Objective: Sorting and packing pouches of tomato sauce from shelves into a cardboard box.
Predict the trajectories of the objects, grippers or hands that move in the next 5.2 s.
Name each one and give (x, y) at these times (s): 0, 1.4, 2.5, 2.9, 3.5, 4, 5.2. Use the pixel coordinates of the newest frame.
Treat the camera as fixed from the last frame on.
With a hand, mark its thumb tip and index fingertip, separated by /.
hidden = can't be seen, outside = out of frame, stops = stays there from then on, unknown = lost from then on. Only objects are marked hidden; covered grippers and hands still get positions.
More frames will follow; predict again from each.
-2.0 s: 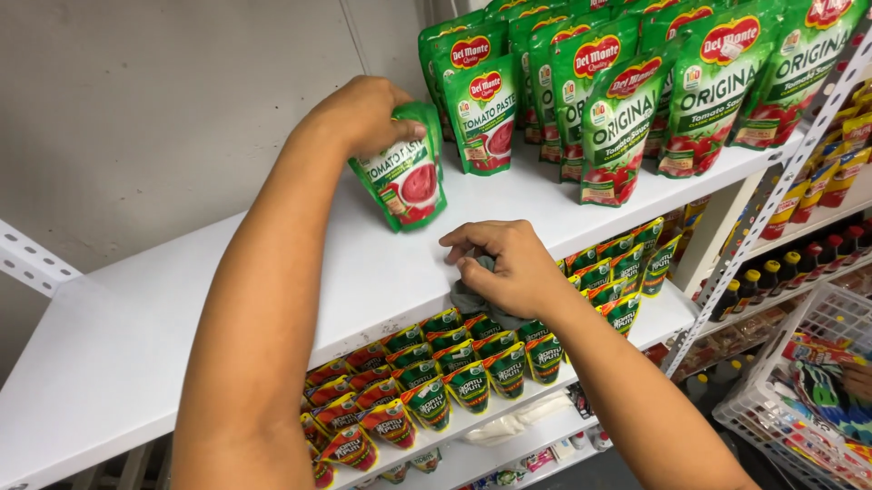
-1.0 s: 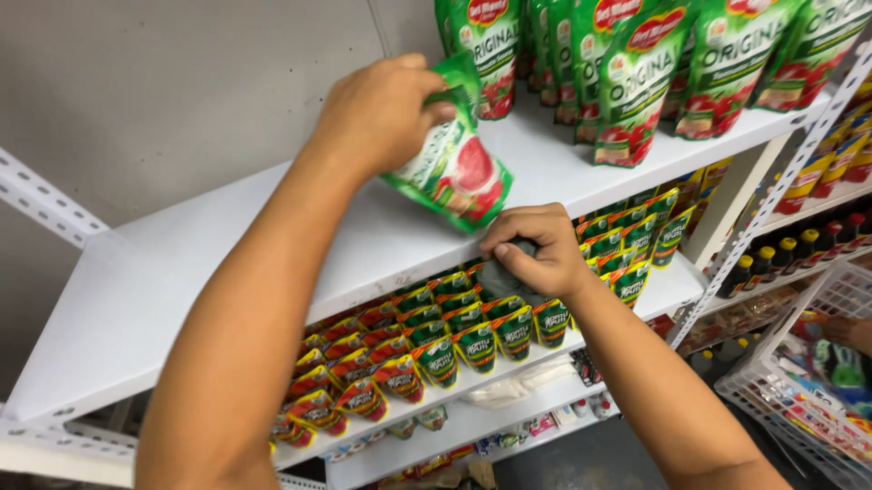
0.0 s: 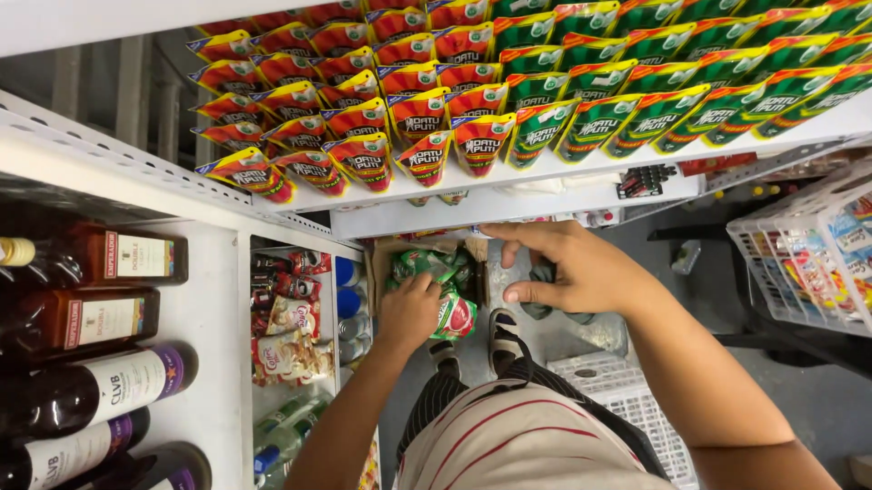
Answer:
green tomato paste pouches: (450, 310) (416, 293) stops
gray cleaning cloth: (552, 289) (607, 356) (611, 410) (578, 382) (489, 310) (473, 298) (519, 290)
open cardboard box: (428, 283) (428, 283) (428, 283) (428, 283) (414, 275) (409, 273) (415, 282)
white plastic crate: (620, 408) (620, 408) (638, 407) (616, 369) (545, 305) (553, 299) (553, 299)
left hand: (440, 301)/(433, 297) (451, 311)/(451, 306) (489, 344)/(487, 341) (447, 331)/(445, 330) (369, 299)/(345, 301) (361, 294)/(350, 296) (355, 332)/(346, 341)
right hand: (507, 300)/(484, 230) (605, 313)/(613, 311) (613, 379)/(638, 400) (577, 355)/(609, 359) (473, 283)/(493, 270) (459, 262)/(470, 271) (497, 265)/(503, 267)

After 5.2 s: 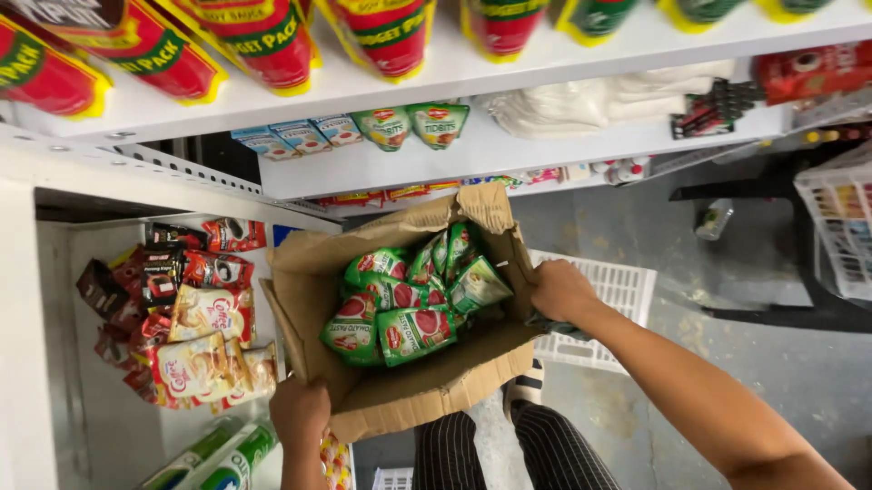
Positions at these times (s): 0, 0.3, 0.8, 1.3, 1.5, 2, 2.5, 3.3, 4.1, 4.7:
gray cleaning cloth: (559, 325) (715, 405) (817, 470) (802, 456) (790, 454) (649, 384) (493, 355) (741, 252) hidden hidden
open cardboard box: (406, 313) (489, 334) (633, 369) (629, 350) (620, 347) (483, 287) (371, 271) (371, 238) stops
left hand: (320, 380)/(309, 391) (379, 398)/(364, 401) (554, 392)/(540, 396) (560, 388)/(539, 372) (545, 394)/(531, 380) (384, 341)/(379, 342) (246, 333)/(235, 330) (359, 263)/(311, 216) unknown
right hand: (526, 288)/(534, 289) (678, 348)/(695, 358) (789, 408)/(797, 415) (788, 400)/(804, 409) (780, 401)/(791, 406) (631, 329)/(641, 332) (480, 305)/(490, 309) (698, 164)/(677, 127) unknown

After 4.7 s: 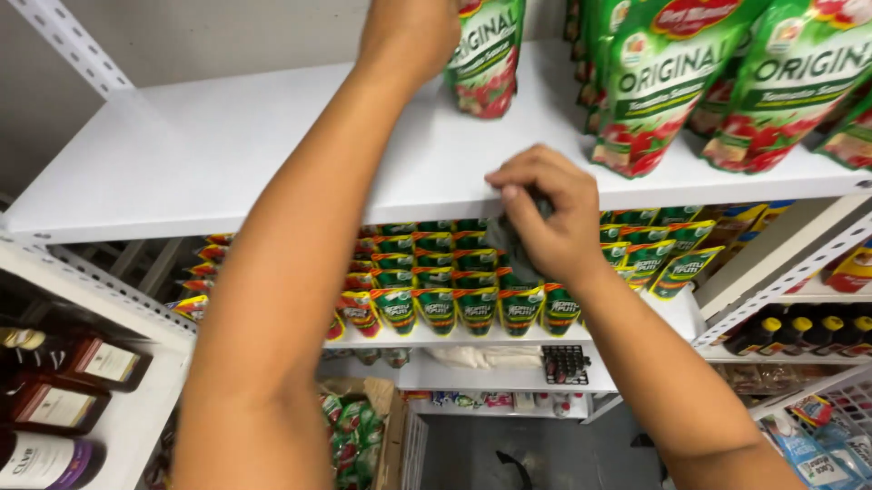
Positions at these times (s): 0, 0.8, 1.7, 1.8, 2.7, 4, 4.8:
gray cleaning cloth: (518, 238) (368, 424) (646, 249) (677, 235) (732, 47) (294, 397) (664, 132)
green tomato sauce pouch: (484, 52) (268, 469) hidden hidden hidden hidden hidden
bunch of green tomato sauce pouches: (661, 82) (661, 82) (661, 82) (661, 82) (617, 43) (214, 467) hidden
bunch of green tomato sauce pouches: (797, 82) (797, 82) (797, 82) (797, 82) (747, 40) (266, 452) hidden
left hand: (451, 1)/(451, 0) (253, 450)/(256, 440) unknown
right hand: (510, 184)/(497, 178) (352, 395)/(340, 393) (680, 201)/(658, 169) (706, 178)/(688, 144) outside (260, 365)/(252, 340) (669, 44)/(678, 24)

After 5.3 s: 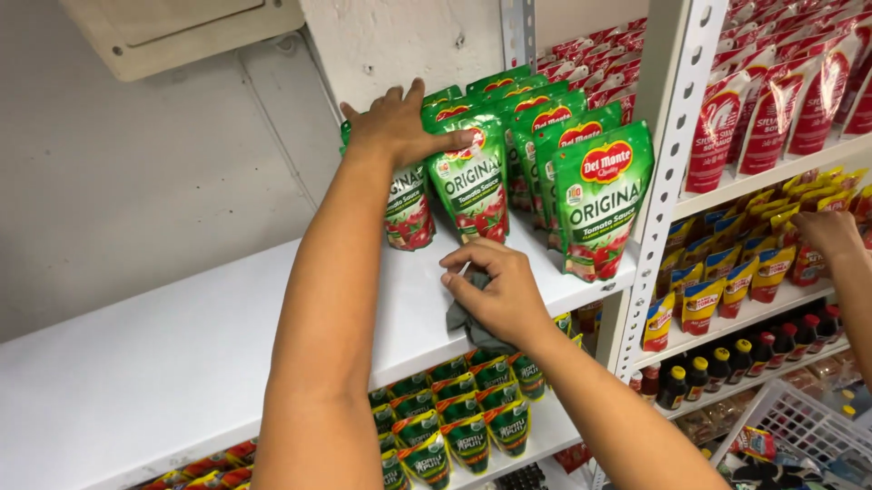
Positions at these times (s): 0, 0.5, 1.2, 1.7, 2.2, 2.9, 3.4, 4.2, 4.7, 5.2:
gray cleaning cloth: (476, 316) (477, 310) outside outside outside (545, 402) (608, 311) (603, 292) (597, 308) (516, 421)
bunch of green tomato sauce pouches: (450, 177) (442, 184) (270, 433) outside outside stops
bunch of green tomato sauce pouches: (599, 201) (599, 201) (599, 201) (599, 201) (599, 201) (599, 201) (591, 177) (584, 188) (586, 185) (414, 310)
left hand: (474, 152)/(416, 78) (450, 141)/(427, 132) (173, 432)/(114, 462) outside outside (487, 325)/(445, 273) (601, 166)/(535, 65) (577, 123)/(531, 103) (583, 156)/(569, 126) (378, 288)/(366, 267)
right hand: (448, 278)/(450, 266) (452, 272)/(454, 262) outside outside outside (520, 327)/(536, 303) (568, 251)/(596, 200) (572, 259)/(596, 207) (571, 253)/(587, 214) (470, 377)/(464, 344)

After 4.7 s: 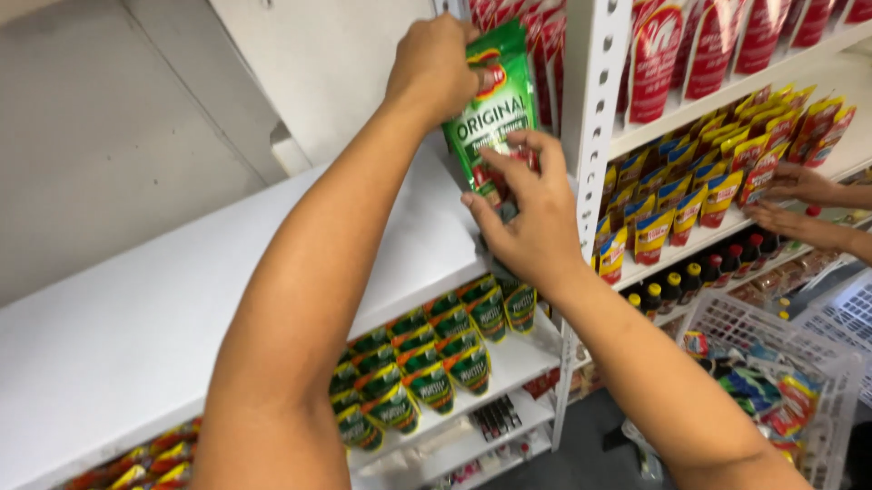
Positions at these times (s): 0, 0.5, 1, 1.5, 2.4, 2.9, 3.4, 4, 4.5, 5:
gray cleaning cloth: (499, 259) (393, 392) outside outside outside outside outside outside outside outside
bunch of green tomato sauce pouches: (493, 120) (289, 282) outside outside outside outside stops
pineapple tidbits pouches: outside outside outside outside outside outside outside outside (299, 484) (311, 480)
left hand: (492, 83)/(476, 46) (242, 261)/(224, 239) outside outside outside outside outside outside outside outside
right hand: (472, 201)/(487, 157) (346, 351)/(338, 318) outside outside outside outside outside outside outside/(276, 459) (296, 487)/(288, 460)

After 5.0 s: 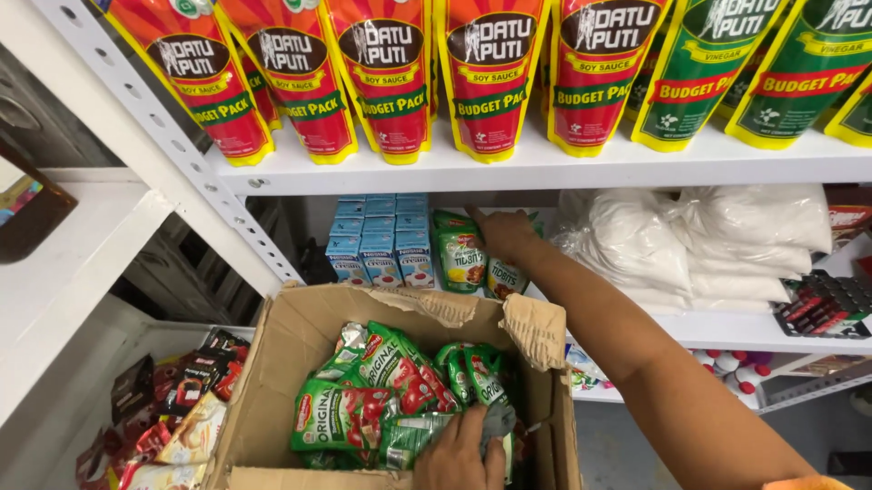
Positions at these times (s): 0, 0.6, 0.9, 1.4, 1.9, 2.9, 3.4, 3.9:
gray cleaning cloth: (496, 421) (487, 418) (485, 411) (471, 432) outside outside hidden hidden
pineapple tidbits pouches: (484, 256) (480, 255) (478, 259) (463, 261) (433, 373) (301, 458) stops
left hand: (496, 441)/(483, 403) (490, 435)/(477, 406) (486, 428)/(475, 404) (482, 455)/(464, 428) outside outside unknown
right hand: (470, 248)/(468, 214) (461, 244)/(471, 221) (465, 243)/(478, 239) (475, 236)/(466, 228) (398, 342)/(419, 314) outside outside outside

